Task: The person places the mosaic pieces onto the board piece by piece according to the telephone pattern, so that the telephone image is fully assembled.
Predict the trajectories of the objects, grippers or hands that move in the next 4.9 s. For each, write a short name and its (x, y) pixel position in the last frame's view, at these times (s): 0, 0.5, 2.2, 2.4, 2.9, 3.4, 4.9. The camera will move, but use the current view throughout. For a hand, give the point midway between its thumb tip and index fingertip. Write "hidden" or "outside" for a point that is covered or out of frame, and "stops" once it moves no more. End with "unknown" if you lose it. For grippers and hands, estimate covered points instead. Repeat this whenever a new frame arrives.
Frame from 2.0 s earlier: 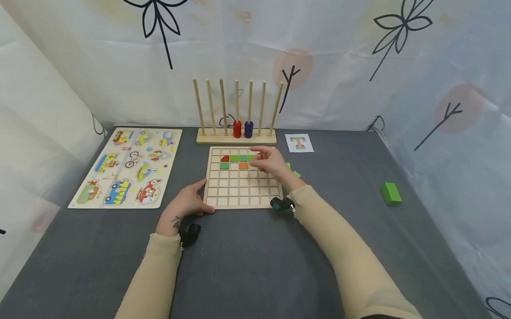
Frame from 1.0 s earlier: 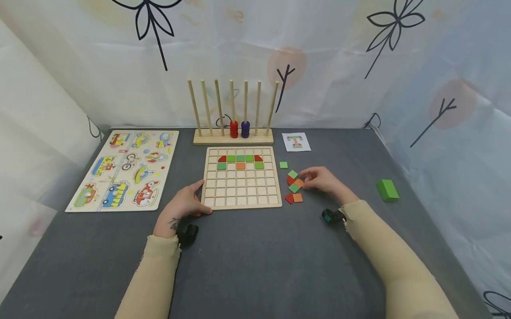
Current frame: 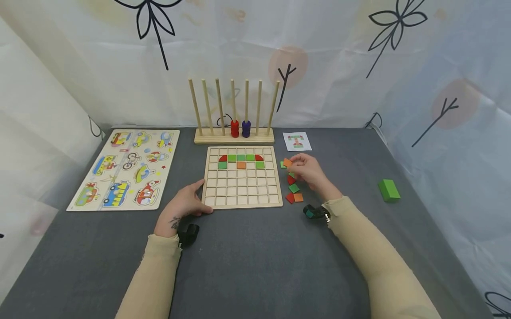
orange square mosaic tile: (287, 162) (247, 168) (242, 173) stops
orange square mosaic tile: (299, 198) (299, 198) (299, 198) (299, 197) (298, 186) (254, 176) (241, 182)
right hand: (287, 167) (246, 168) (301, 198) (301, 198) (298, 191) (254, 177) (243, 178)

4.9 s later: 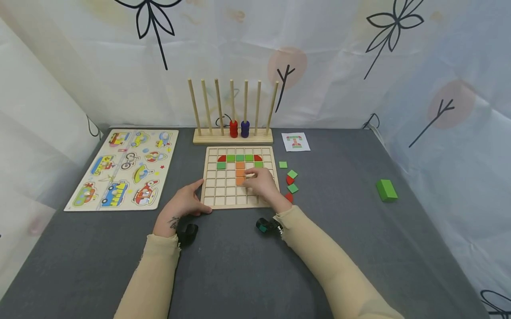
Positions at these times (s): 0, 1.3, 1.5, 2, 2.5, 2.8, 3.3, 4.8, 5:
red quarter-circle mosaic tile: (290, 181) (290, 181) (290, 180) (295, 179) (273, 169) (257, 174) (249, 180) stops
right hand: (242, 178) (288, 177) (290, 178) (298, 181) (271, 166) (252, 174) (247, 181) (288, 199) (288, 198)

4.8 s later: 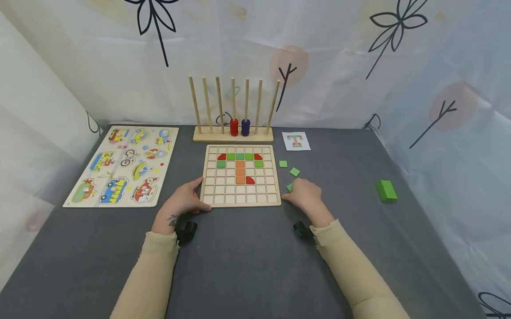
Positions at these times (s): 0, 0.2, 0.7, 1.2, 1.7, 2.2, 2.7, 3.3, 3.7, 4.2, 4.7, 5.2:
red quarter-circle mosaic tile: hidden hidden (267, 174) (230, 176) (230, 181) stops
darker green square mosaic tile: (289, 187) (289, 187) (289, 187) (289, 187) (289, 187) (289, 187) (289, 187) (289, 187) (293, 187) (270, 173) (252, 185) (250, 188)
right hand: (288, 198) (288, 197) (267, 174) (230, 176) (228, 179) (235, 169) (288, 172) (293, 187) (293, 188) (271, 176) (251, 186) (251, 188)

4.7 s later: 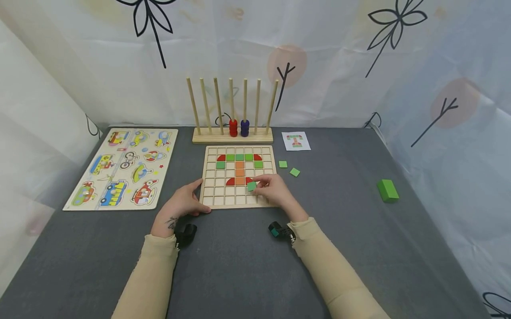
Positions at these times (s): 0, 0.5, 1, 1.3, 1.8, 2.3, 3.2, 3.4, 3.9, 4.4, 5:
light green square mosaic tile: (295, 172) (295, 172) (295, 172) (294, 172) (294, 171) (265, 164) (238, 191) stops
right hand: (251, 187) (251, 189) (284, 169) (295, 172) (293, 173) (264, 165) (237, 191) (237, 193) (246, 180) (282, 162) (285, 160)

